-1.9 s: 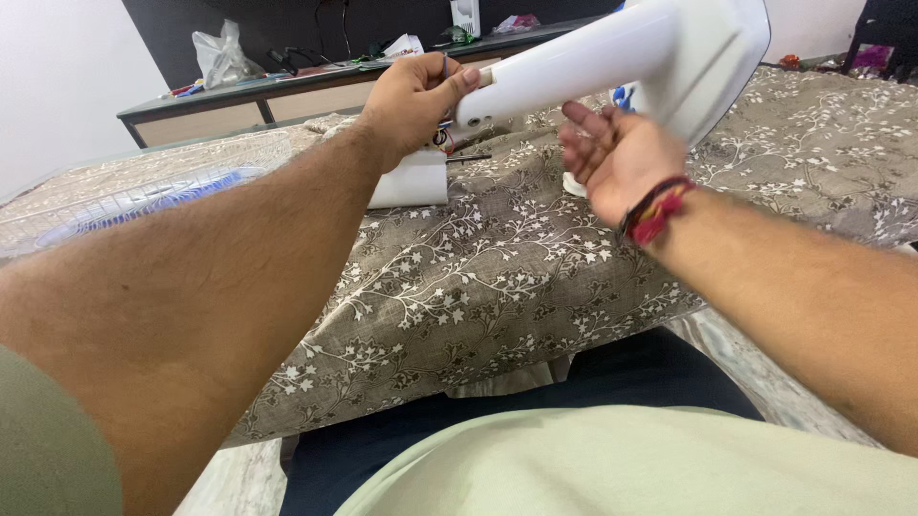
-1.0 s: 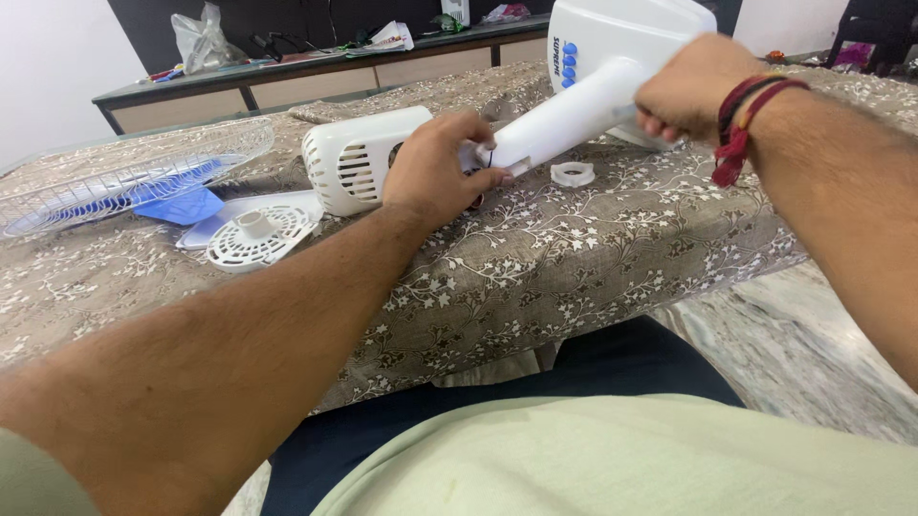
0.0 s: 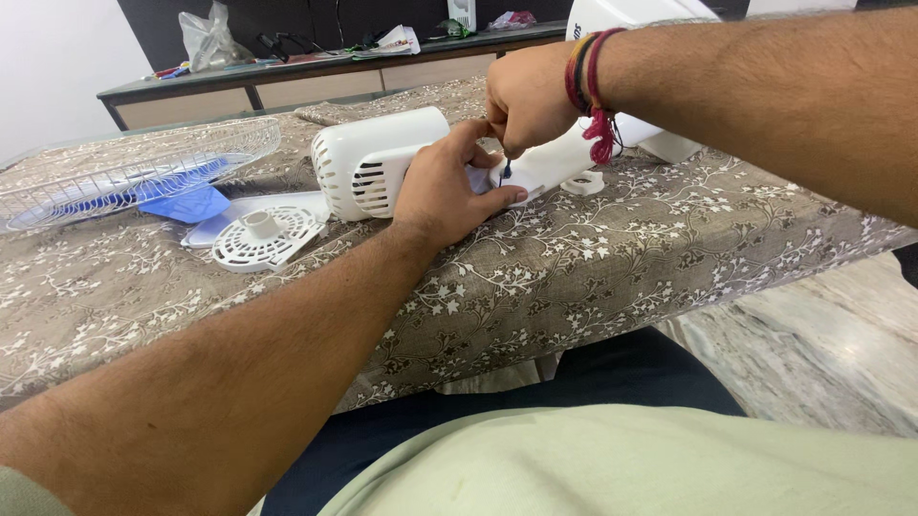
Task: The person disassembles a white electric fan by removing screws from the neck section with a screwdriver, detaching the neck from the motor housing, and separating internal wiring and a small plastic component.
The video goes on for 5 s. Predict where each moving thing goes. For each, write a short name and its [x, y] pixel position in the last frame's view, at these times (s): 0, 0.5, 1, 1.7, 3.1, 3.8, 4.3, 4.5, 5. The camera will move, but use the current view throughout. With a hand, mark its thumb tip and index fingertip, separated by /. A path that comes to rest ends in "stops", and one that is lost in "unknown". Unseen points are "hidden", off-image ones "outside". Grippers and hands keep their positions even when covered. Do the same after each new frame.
thin blue screwdriver: [508, 165] [506, 166] [509, 163] [504, 165] hidden [503, 139] [502, 145] [501, 148] [500, 154]
left hand: [523, 197]/[493, 132] [522, 197]/[494, 139] [521, 198]/[495, 149] [523, 197]/[494, 151] [504, 155]/[501, 151] [494, 170]/[496, 154] [498, 167]/[500, 154] [501, 160]/[500, 152] [492, 163]/[497, 154]
right hand: [518, 153]/[528, 146] [517, 155]/[528, 146] [523, 155]/[530, 147] [519, 155]/[524, 150] [502, 136]/[525, 138] [492, 120]/[518, 123] [484, 121]/[508, 122] stops

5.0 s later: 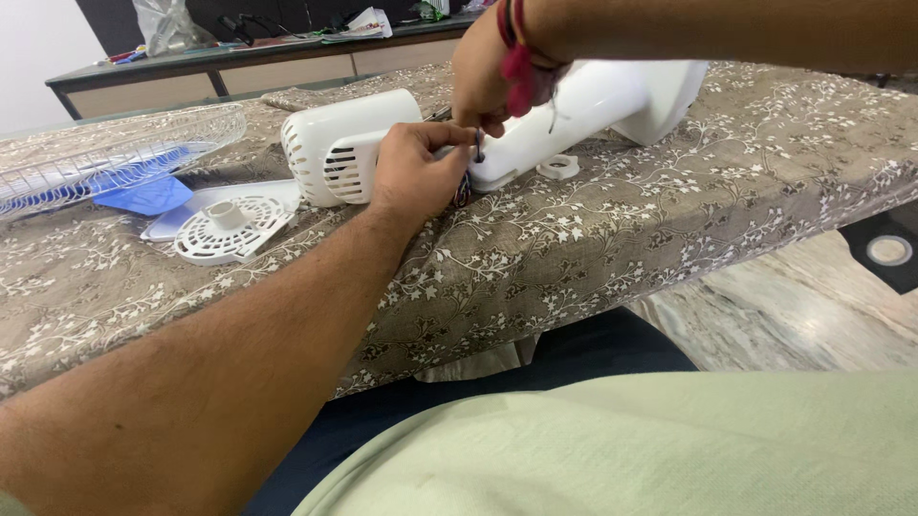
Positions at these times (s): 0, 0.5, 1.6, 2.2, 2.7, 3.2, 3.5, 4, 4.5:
white electric fan body: [539, 135] [537, 133] [538, 133] [538, 130] [535, 135] [534, 136] [537, 139] [517, 119] [517, 87]
thin blue screwdriver: [478, 140] [477, 124] [472, 134] [469, 135] [475, 130] [479, 128] [496, 121] [525, 109] [537, 60]
left hand: [469, 150]/[475, 140] [485, 140]/[478, 129] [482, 152]/[477, 152] [480, 154]/[473, 142] [481, 154]/[474, 149] [479, 156]/[474, 148] [478, 160]/[473, 150] [477, 171]/[477, 130] [466, 103]/[468, 93]
right hand: [458, 108]/[483, 107] [457, 104]/[481, 102] [456, 101]/[481, 98] [456, 95]/[482, 89] [459, 97]/[485, 91] [470, 108]/[494, 100] [485, 117]/[508, 111] [538, 112]/[540, 132] [540, 58]/[533, 70]

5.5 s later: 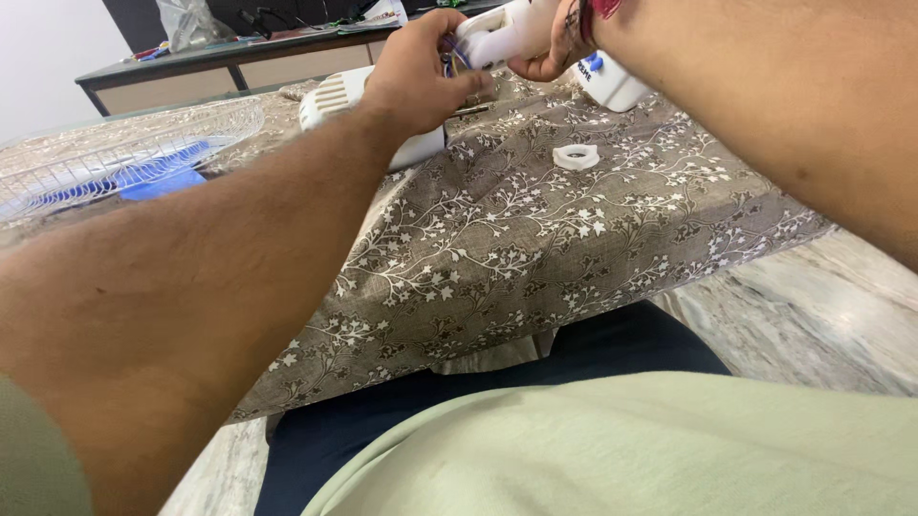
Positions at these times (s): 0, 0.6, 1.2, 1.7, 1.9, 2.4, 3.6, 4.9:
white electric fan body: [519, 29] [505, 17] [517, 26] [542, 28] [561, 57] [572, 88] [565, 111] [553, 134]
thin blue screwdriver: hidden [551, 10] outside outside [620, 0] [645, 36] [515, 107] hidden
left hand: [484, 83]/[466, 41] [435, 11]/[430, 36] [457, 7]/[462, 33] [488, 83]/[469, 37] [502, 120]/[485, 60] [496, 154]/[513, 103] [506, 163]/[497, 121] [509, 132]/[501, 134]
right hand: [529, 9]/[526, 33] [537, 22]/[542, 43] [542, 17]/[544, 36] outside outside/[614, 21] [647, 44]/[632, 45] [518, 86]/[529, 84] [493, 115]/[494, 107]

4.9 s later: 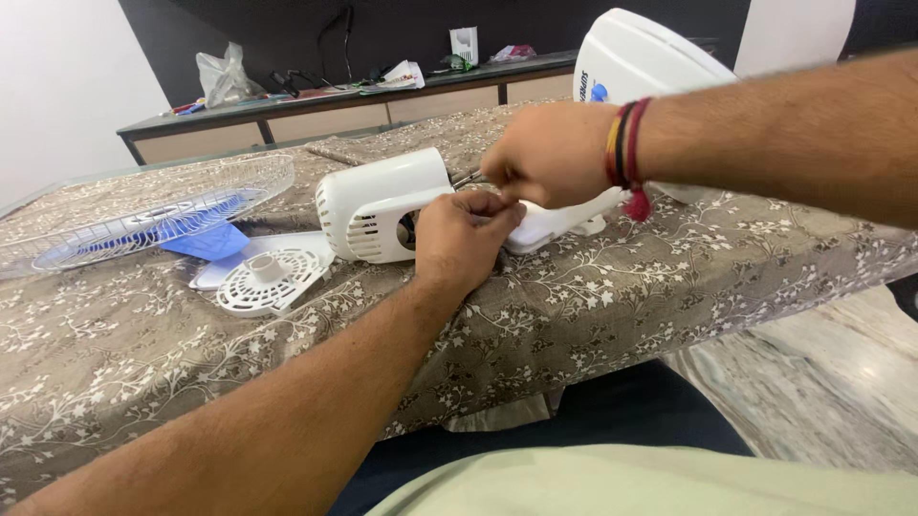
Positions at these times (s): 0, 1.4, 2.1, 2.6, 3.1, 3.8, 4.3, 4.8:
thin blue screwdriver: hidden [504, 194] [514, 189] [522, 186] [512, 193] [518, 198] [513, 214] [496, 214]
left hand: [521, 212]/[514, 212] [514, 207]/[515, 196] [521, 202]/[513, 210] [517, 204]/[515, 191] [504, 214]/[509, 197] [490, 228]/[504, 200] [502, 256]/[507, 225] [519, 228]/[509, 235]
right hand: [508, 199]/[508, 191] [503, 182]/[533, 179] [505, 199]/[520, 194] [518, 179]/[546, 192] [505, 175]/[534, 198] [512, 174]/[546, 194] [506, 192]/[539, 209] [487, 203]/[503, 203]

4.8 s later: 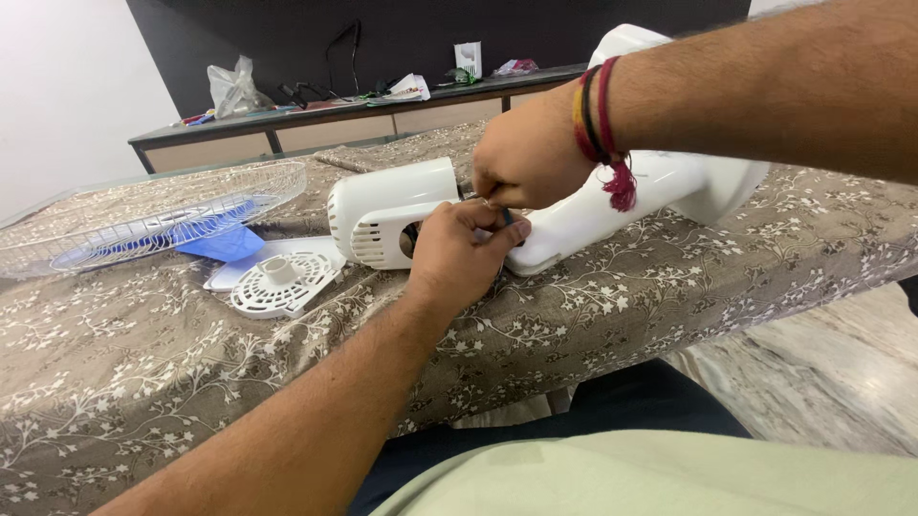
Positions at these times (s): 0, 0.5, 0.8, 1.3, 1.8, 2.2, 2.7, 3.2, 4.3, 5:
white electric fan body: [568, 222] [563, 223] [567, 210] [561, 179] [623, 157] [619, 172] [624, 169] [617, 172] [609, 178] [552, 210]
thin blue screwdriver: [506, 216] [515, 218] [510, 208] [516, 139] [505, 163] [504, 178] [518, 181] [502, 194] hidden [499, 214]
left hand: [528, 230]/[518, 237] [534, 264]/[520, 226] [525, 258]/[508, 229] [518, 205]/[511, 162] [508, 231]/[491, 198] [513, 227]/[505, 212] [518, 240]/[502, 198] [499, 240]/[498, 206] [499, 221]/[488, 219] [489, 211]/[488, 197]
right hand: [497, 206]/[513, 206] [505, 203]/[535, 212] [495, 188]/[523, 200] [506, 129]/[527, 141] [501, 165]/[503, 163] [506, 189]/[488, 160] [512, 183]/[509, 161] [504, 197]/[495, 180] [486, 204]/[479, 194] [495, 193]/[513, 184]

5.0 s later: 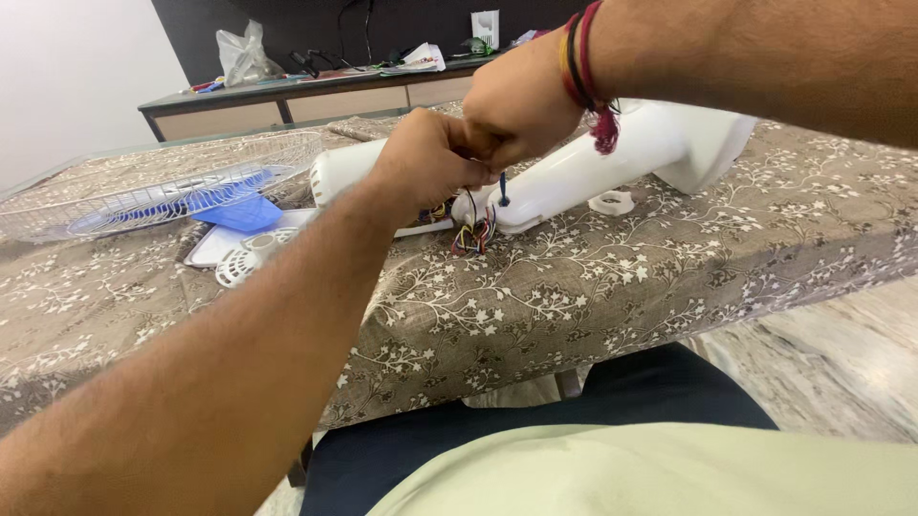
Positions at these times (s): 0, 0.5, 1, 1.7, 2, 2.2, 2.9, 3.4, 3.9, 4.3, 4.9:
left hand: [493, 181]/[492, 166] [507, 180]/[498, 171] [507, 195]/[499, 187] [502, 187]/[493, 183] [509, 186]/[499, 183] [507, 184]/[490, 189] [505, 183]/[495, 181] [497, 184]/[486, 188] [505, 184]/[494, 187] [510, 189]/[496, 187] [511, 186]/[500, 183]
right hand: [500, 161]/[519, 152] [476, 171]/[505, 179] [498, 175]/[520, 174] [480, 166]/[519, 177] [498, 171]/[524, 172] [488, 165]/[514, 172] [483, 169]/[505, 168] [482, 169]/[516, 169] [500, 166]/[525, 166] [499, 171]/[519, 172] [497, 169]/[519, 172]

